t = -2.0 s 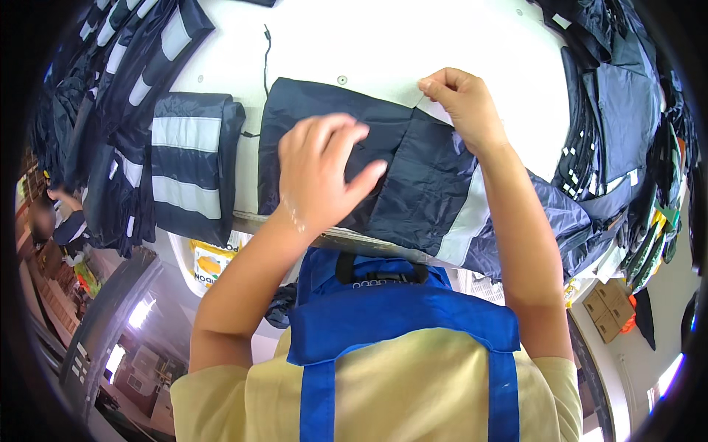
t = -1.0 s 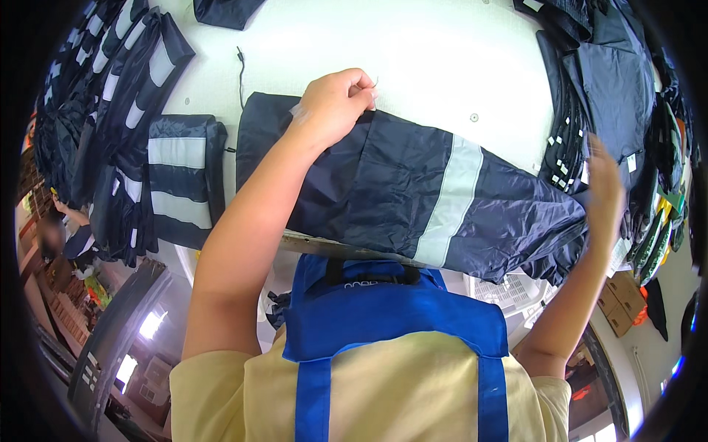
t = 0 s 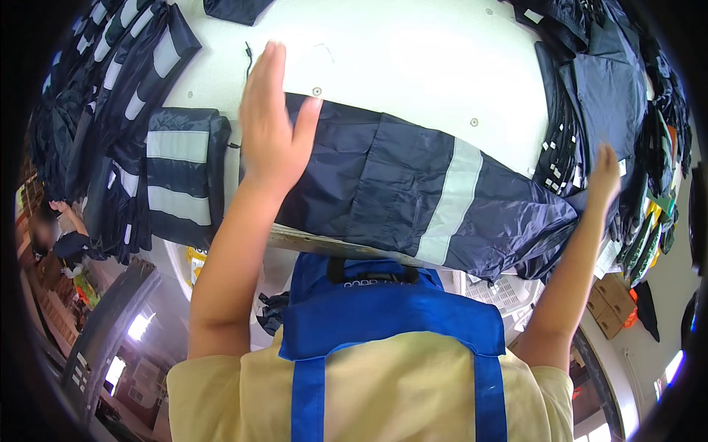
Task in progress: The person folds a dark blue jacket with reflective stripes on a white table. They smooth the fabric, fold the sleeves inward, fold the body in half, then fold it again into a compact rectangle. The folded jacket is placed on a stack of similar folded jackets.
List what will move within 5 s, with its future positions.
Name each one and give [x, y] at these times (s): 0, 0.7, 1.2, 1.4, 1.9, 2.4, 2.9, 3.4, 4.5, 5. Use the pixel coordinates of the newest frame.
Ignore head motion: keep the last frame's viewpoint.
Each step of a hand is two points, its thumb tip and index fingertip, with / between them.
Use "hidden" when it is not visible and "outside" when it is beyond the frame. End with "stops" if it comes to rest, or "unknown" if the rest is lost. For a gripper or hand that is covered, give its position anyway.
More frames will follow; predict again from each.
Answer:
dark blue jacket with reflective stripe: [404, 186] [398, 190] [432, 223] [460, 216] [447, 212] [425, 197] [524, 258] [537, 258] [597, 225] [505, 215]
folded navy garment with two reflective stripes: [185, 177] [185, 177] [185, 177] [185, 177] [189, 166] [233, 161] [354, 160] [411, 174] [407, 191] hidden
left hand: [317, 99]/[294, 53] [285, 157]/[252, 128] [354, 213]/[346, 147] [437, 235]/[434, 174] [188, 183]/[161, 179] [221, 196]/[218, 183] [299, 228]/[316, 202] [412, 268]/[406, 272] [460, 215]/[500, 182] [468, 185]/[481, 155]
right hand: [599, 146]/[601, 144] [376, 209]/[395, 160] [392, 152]/[380, 132] [489, 175]/[475, 150] [435, 171]/[449, 141] [387, 159]/[406, 123] [412, 164]/[414, 136] [481, 189]/[505, 160] [637, 229]/[638, 200] [444, 278]/[452, 247]

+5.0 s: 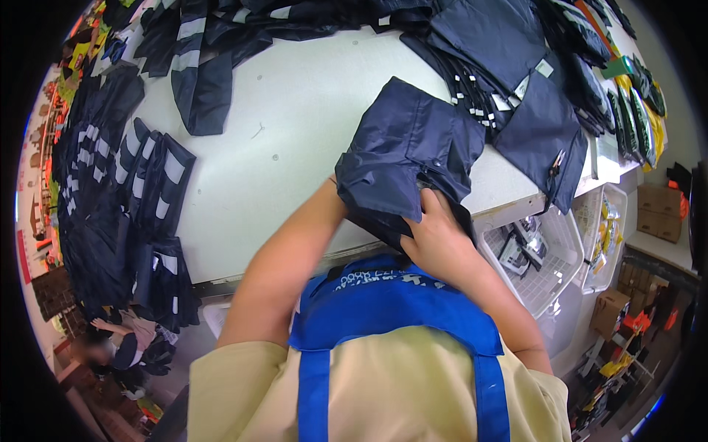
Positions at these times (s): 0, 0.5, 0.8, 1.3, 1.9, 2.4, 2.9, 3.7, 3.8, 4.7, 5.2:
dark blue jacket with reflective stripe: [409, 155] [403, 167] [400, 169] [396, 172] [398, 176] [406, 170] [402, 179] [397, 180] [404, 186] [555, 207] [553, 195]
flat navy storage pouch: [542, 138] [542, 138] [542, 138] [542, 138] [542, 138] [542, 138] [542, 138] [542, 138] [542, 138] [538, 136] [543, 76]
left hand: [402, 163]/[403, 139] [355, 235]/[343, 202] [333, 218]/[337, 208] [343, 194]/[341, 201] [338, 230]/[344, 217] [394, 185]/[393, 148] [353, 165]/[339, 153] [393, 213]/[397, 211] [401, 220]/[405, 215] [513, 140]/[513, 129] [528, 26]/[551, 29]
right hand: [410, 235]/[398, 205] [387, 246]/[387, 217] [389, 250]/[390, 215] [369, 232]/[376, 210] [359, 266]/[354, 260] [420, 182]/[443, 153] [430, 183]/[463, 171] [397, 227]/[437, 157] [394, 250]/[442, 176] [545, 213]/[559, 204] [552, 199]/[564, 193]

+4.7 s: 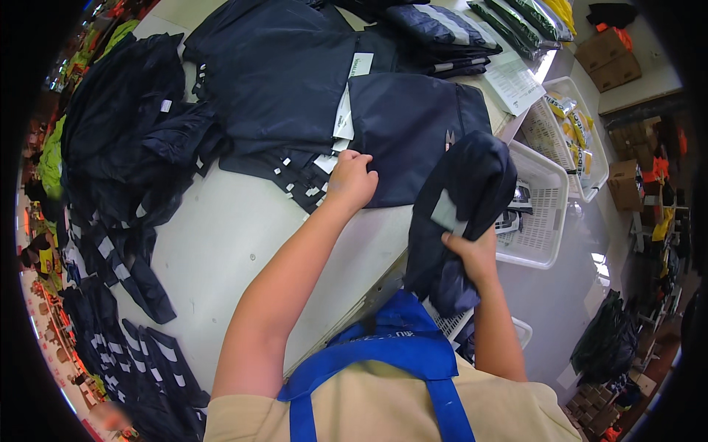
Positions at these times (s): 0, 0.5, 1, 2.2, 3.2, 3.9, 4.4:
dark blue jacket with reflective stripe: [459, 215] [459, 192] [451, 194] [335, 328] [353, 296] [337, 312] [318, 298]
navy storage pouch with printed clear front: hidden hidden [313, 98] [242, 298] [254, 229] [241, 251] [266, 236]
flat navy storage pouch: [409, 133] [351, 84] [259, 39] stops
left hand: [374, 174]/[371, 159] [265, 74]/[287, 46] [322, 82]/[313, 55] [275, 334]/[271, 312] [281, 328]/[251, 327] [281, 345]/[243, 333] [292, 355]/[291, 328]
right hand: [446, 236]/[465, 204] [456, 203]/[474, 174] [449, 206]/[470, 172] [371, 325]/[323, 298] [314, 253]/[309, 228] [303, 268]/[292, 258] [308, 222]/[315, 214]

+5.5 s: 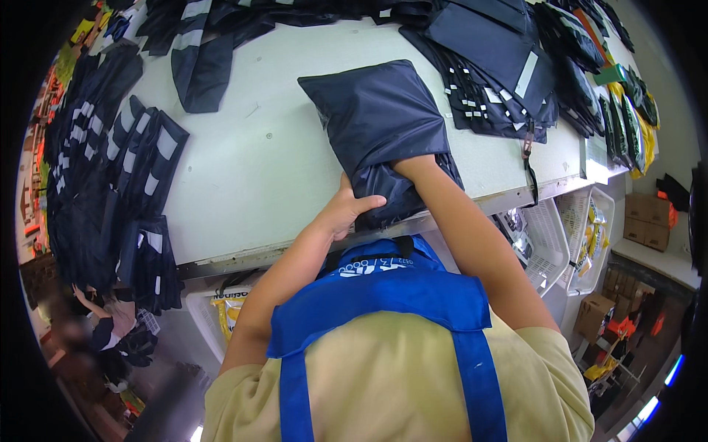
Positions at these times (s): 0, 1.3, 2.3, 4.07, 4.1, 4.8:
dark blue jacket with reflective stripe: [396, 193] hidden [354, 175] [379, 181] stops
navy storage pouch with printed clear front: [376, 116] [383, 131] [389, 176] [395, 178] stops
left hand: [383, 201]/[355, 162] [330, 174]/[317, 146] [334, 144]/[358, 154] [355, 178]/[356, 173] [354, 177]/[357, 171] [359, 173]/[364, 167]
right hand: [376, 142]/[379, 113] [419, 175]/[425, 175] [356, 140]/[358, 119] [390, 143]/[391, 122] [391, 143]/[392, 122] [399, 144]/[395, 123]

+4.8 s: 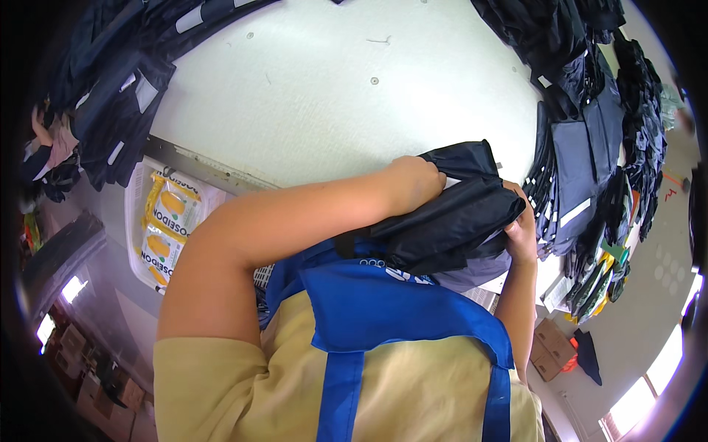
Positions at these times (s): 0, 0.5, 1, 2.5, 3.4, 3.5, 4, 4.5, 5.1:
dark blue jacket with reflective stripe: [448, 219] [423, 211] [409, 199] hidden hidden hidden hidden hidden hidden
navy storage pouch with printed clear front: [462, 230] [452, 225] [453, 210] [452, 190] [454, 200] [452, 196] [442, 197] [441, 191] [440, 186]
left hand: [428, 190]/[432, 186] [443, 151]/[444, 137] [395, 166]/[397, 150] [415, 161]/[407, 160] [405, 170]/[396, 167] [378, 185]/[371, 184] [376, 227]/[374, 220] [367, 224]/[364, 223] [431, 185]/[443, 143]
right hand: [507, 226]/[495, 185] [464, 179]/[475, 156] [450, 162]/[465, 163] [399, 185]/[406, 153] [377, 229]/[384, 221] [374, 236]/[380, 229] [383, 232]/[383, 229] [441, 151]/[445, 149] [455, 191]/[484, 170]

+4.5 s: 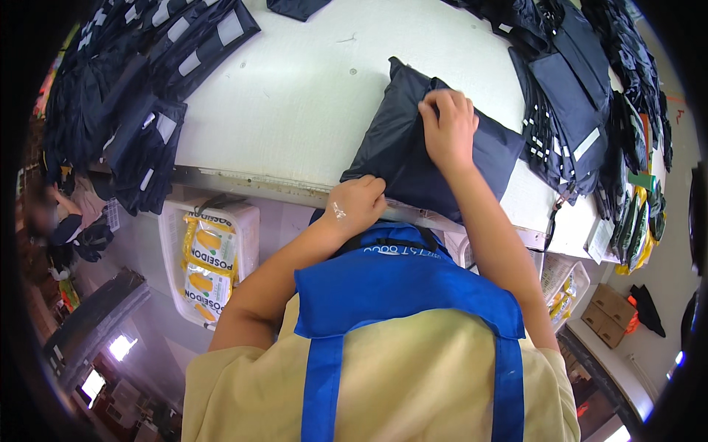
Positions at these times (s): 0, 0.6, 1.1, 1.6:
navy storage pouch with printed clear front: [437, 144] [439, 145] [436, 149] [556, 271]
left hand: [381, 194]/[377, 194] [430, 145]/[427, 104] [390, 114]/[382, 111] [548, 325]/[567, 285]
right hand: [423, 108]/[428, 106] [456, 147]/[476, 121] [443, 149]/[476, 126] [577, 317]/[579, 303]

